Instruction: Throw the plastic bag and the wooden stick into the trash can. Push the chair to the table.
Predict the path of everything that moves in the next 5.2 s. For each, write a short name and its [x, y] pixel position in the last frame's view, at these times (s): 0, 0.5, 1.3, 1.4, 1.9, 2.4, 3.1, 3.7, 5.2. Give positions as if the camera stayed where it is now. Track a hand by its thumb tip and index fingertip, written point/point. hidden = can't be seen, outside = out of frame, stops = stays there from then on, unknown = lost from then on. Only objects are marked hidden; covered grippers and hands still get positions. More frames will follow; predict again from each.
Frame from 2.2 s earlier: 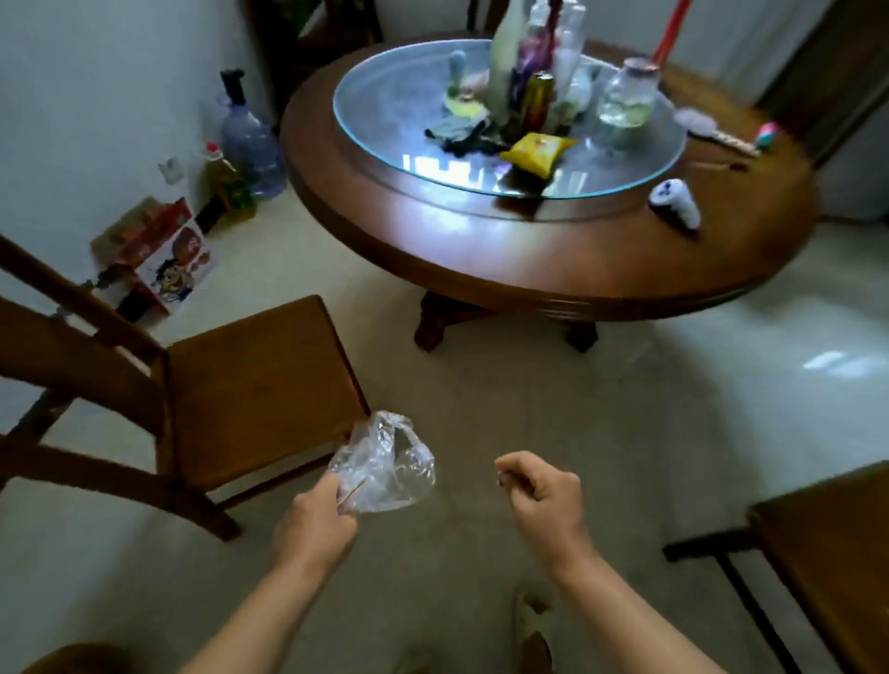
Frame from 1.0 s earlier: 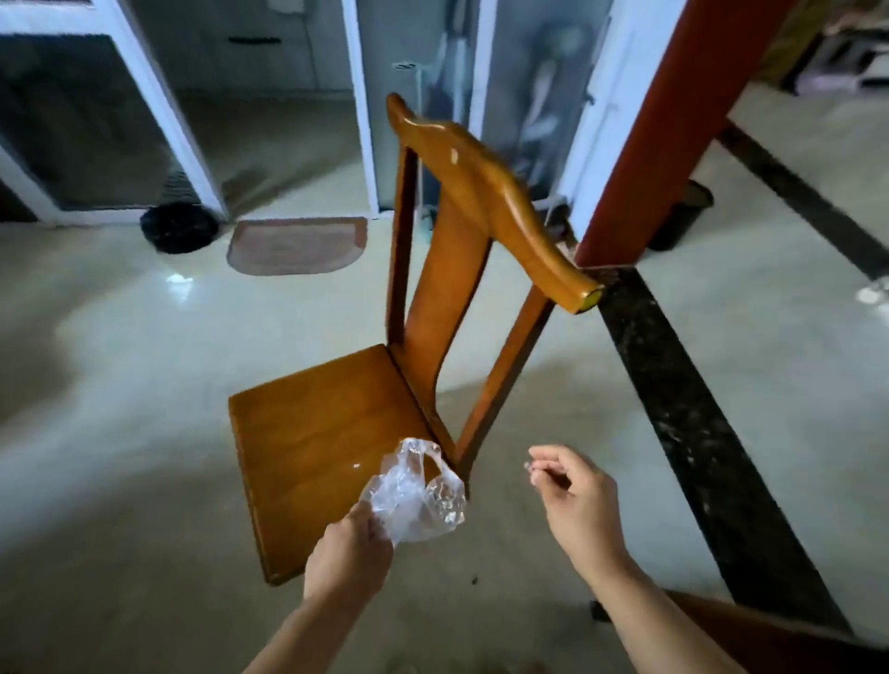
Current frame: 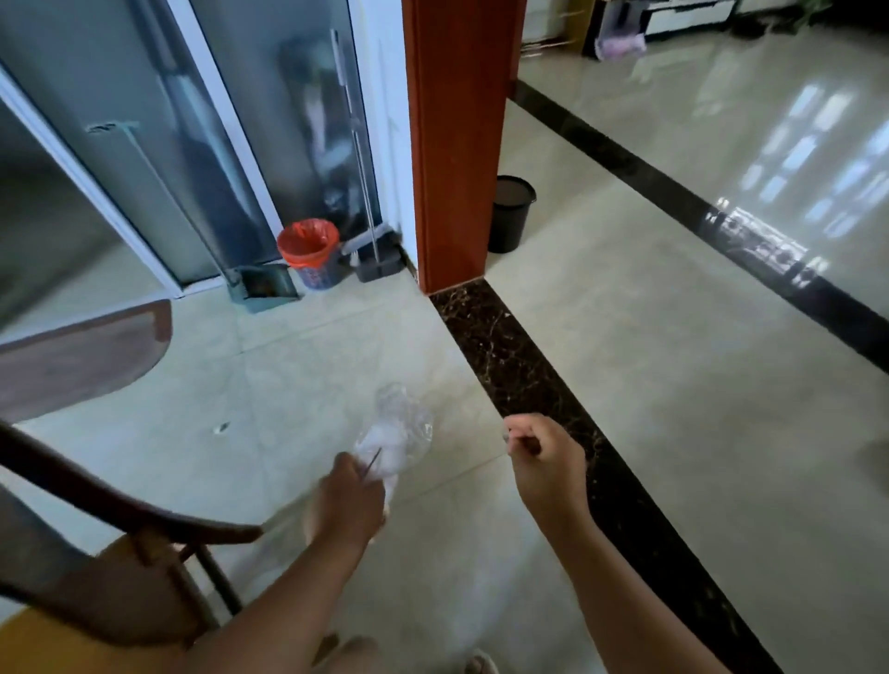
clear plastic bag with thin wooden stick: [392, 438] [285, 306] [155, 278] [139, 295] [123, 399] [188, 454] [148, 372] [207, 194] hidden
small white scrap: [221, 428] [221, 428] [221, 428] [221, 428] [221, 428] [217, 431] [192, 343] [262, 182] hidden
left hand: [368, 470]/[362, 469] [278, 299]/[280, 307] [152, 278]/[157, 285] [134, 294]/[140, 304] [129, 399]/[133, 402] [198, 456]/[199, 459] [158, 378]/[154, 380] [211, 203]/[212, 201] [194, 178]/[188, 182]
right hand: [520, 438]/[506, 423] [372, 255]/[361, 246] [199, 225]/[187, 225] [178, 247]/[166, 248] [171, 358]/[165, 362] [215, 426]/[209, 433] [189, 345]/[184, 343] [258, 180]/[252, 175] [214, 151]/[206, 148]

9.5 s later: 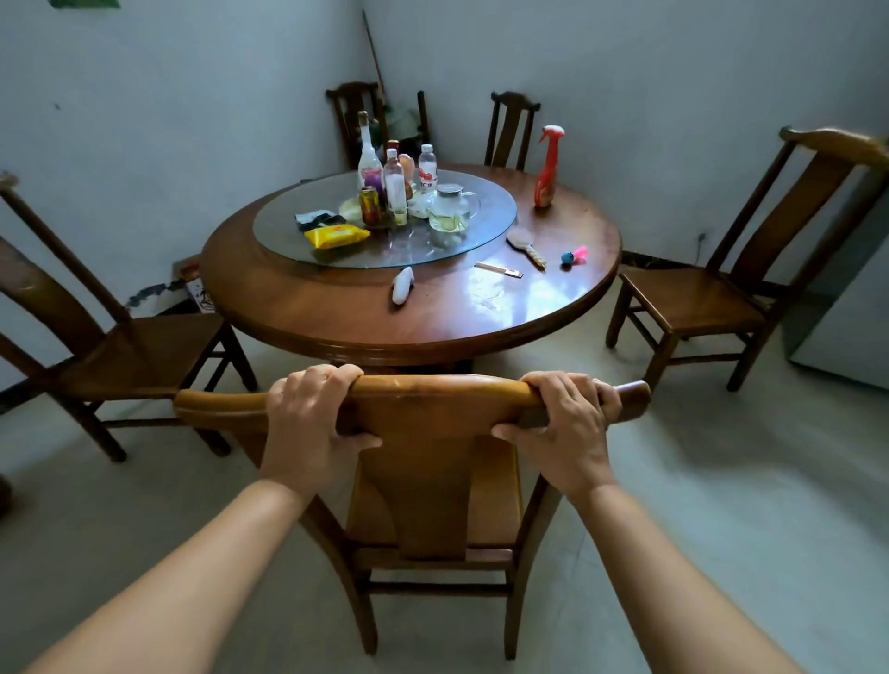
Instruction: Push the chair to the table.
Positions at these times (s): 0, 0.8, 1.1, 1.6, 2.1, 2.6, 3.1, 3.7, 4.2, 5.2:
wooden high-back chair: [431, 479] [419, 449] [430, 436] [430, 416] [431, 413] [603, 333] stops
left hand: [386, 435]/[356, 373] [369, 381]/[342, 345] [399, 382]/[376, 328] [396, 355]/[377, 303] [418, 350]/[389, 300] [686, 332]/[672, 310] [815, 306]/[793, 300] outside outside [881, 164]/[868, 141]
right hand: [494, 421]/[519, 387] [454, 388]/[478, 362] [484, 361]/[508, 338] [477, 342]/[498, 316] [497, 337]/[508, 305] [743, 350]/[747, 336] outside outside outside [888, 141]/[874, 133]

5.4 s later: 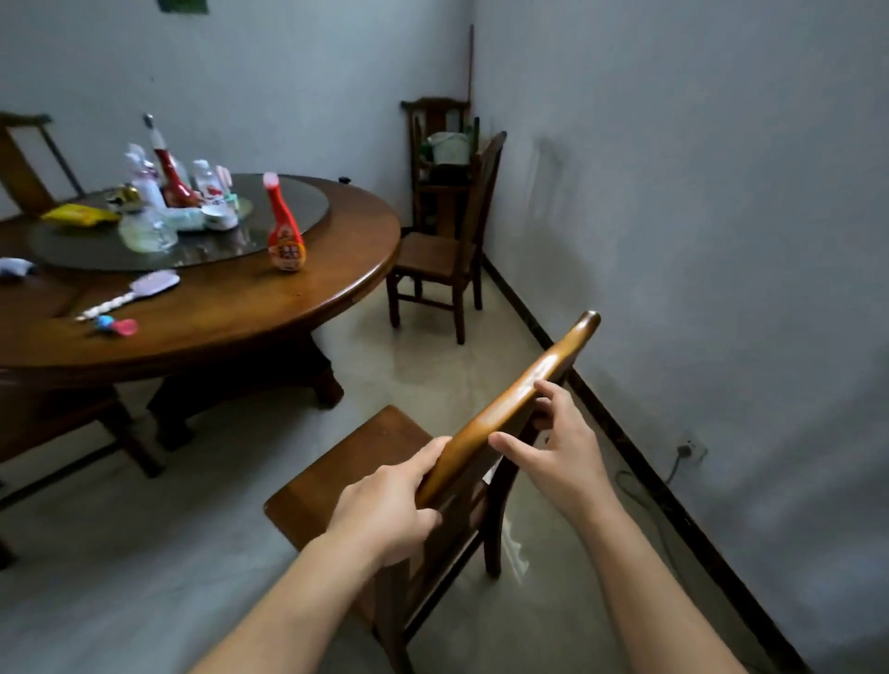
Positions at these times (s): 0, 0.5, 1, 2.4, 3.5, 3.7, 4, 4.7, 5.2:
wooden high-back chair: [438, 500] [422, 499] [377, 545] [333, 408] [348, 367] [347, 347] [339, 331] [313, 321] [322, 304]
left hand: [446, 497]/[446, 417] [324, 498]/[347, 431] [207, 570]/[236, 505] [245, 367]/[238, 331] [309, 331]/[265, 319] [310, 308]/[267, 298] [296, 294]/[253, 286] [274, 305]/[235, 293] [280, 303]/[239, 290]
right hand: [488, 435]/[529, 375] [462, 440]/[539, 354] [432, 486]/[466, 430] [371, 307]/[392, 277] [381, 290]/[394, 263] [375, 272]/[388, 248] [363, 262]/[378, 239] [342, 271]/[359, 249] [351, 270]/[362, 241]

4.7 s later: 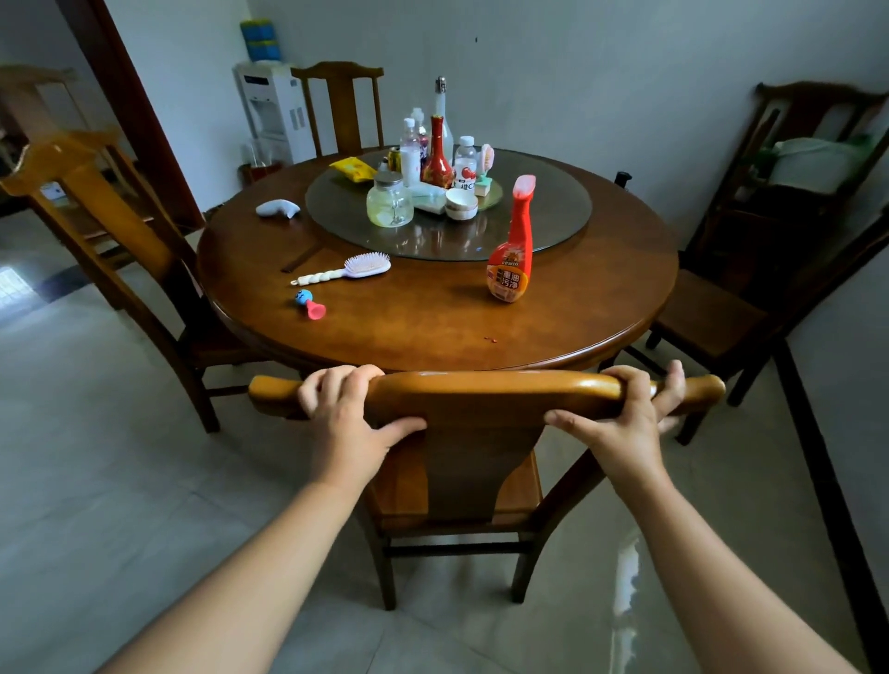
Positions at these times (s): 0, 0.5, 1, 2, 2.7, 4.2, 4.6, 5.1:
wooden high-back chair: [465, 466] [467, 460] [762, 306] stops
wooden high-back chair: [750, 313] [750, 313] [750, 313] [750, 313] [767, 300] [736, 335] [718, 337] [664, 348]
left hand: [420, 418]/[377, 378] [430, 416]/[384, 375] [740, 415]/[714, 384] outside outside [882, 218]/[885, 199] [876, 228]/[876, 206] [849, 243]/[835, 218]
right hand: [547, 413]/[596, 376] [565, 407]/[610, 357] [837, 460]/[847, 453] outside outside outside outside [870, 203]/[852, 178]

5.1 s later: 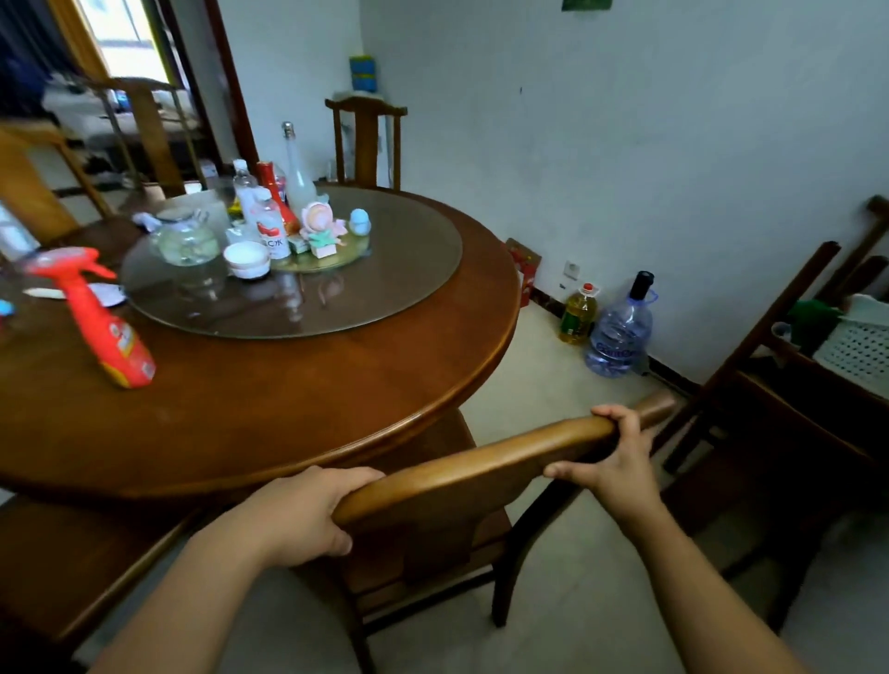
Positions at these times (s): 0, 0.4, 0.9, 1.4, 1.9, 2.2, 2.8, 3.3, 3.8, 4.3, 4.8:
wooden high-back chair: [444, 528] [411, 500] [419, 488] [451, 454] [328, 522] [328, 522] hidden hidden hidden hidden hidden
left hand: [357, 535]/[403, 472] [354, 518]/[376, 456] [380, 455]/[375, 470] [440, 389]/[418, 386] [659, 283]/[632, 281] [684, 294]/[666, 289] [634, 228]/[624, 229] [560, 194]/[551, 195] [500, 170]/[493, 172] [464, 146]/[458, 147] [422, 111]/[417, 110]
right hand: [545, 474]/[587, 407] [500, 434]/[530, 368] [501, 417]/[526, 359] [530, 382]/[559, 327] [673, 314]/[672, 308] [704, 295]/[705, 293] [653, 227]/[655, 224] [586, 188]/[588, 187] [516, 165]/[515, 165] [479, 142]/[478, 142] [431, 111]/[430, 108]

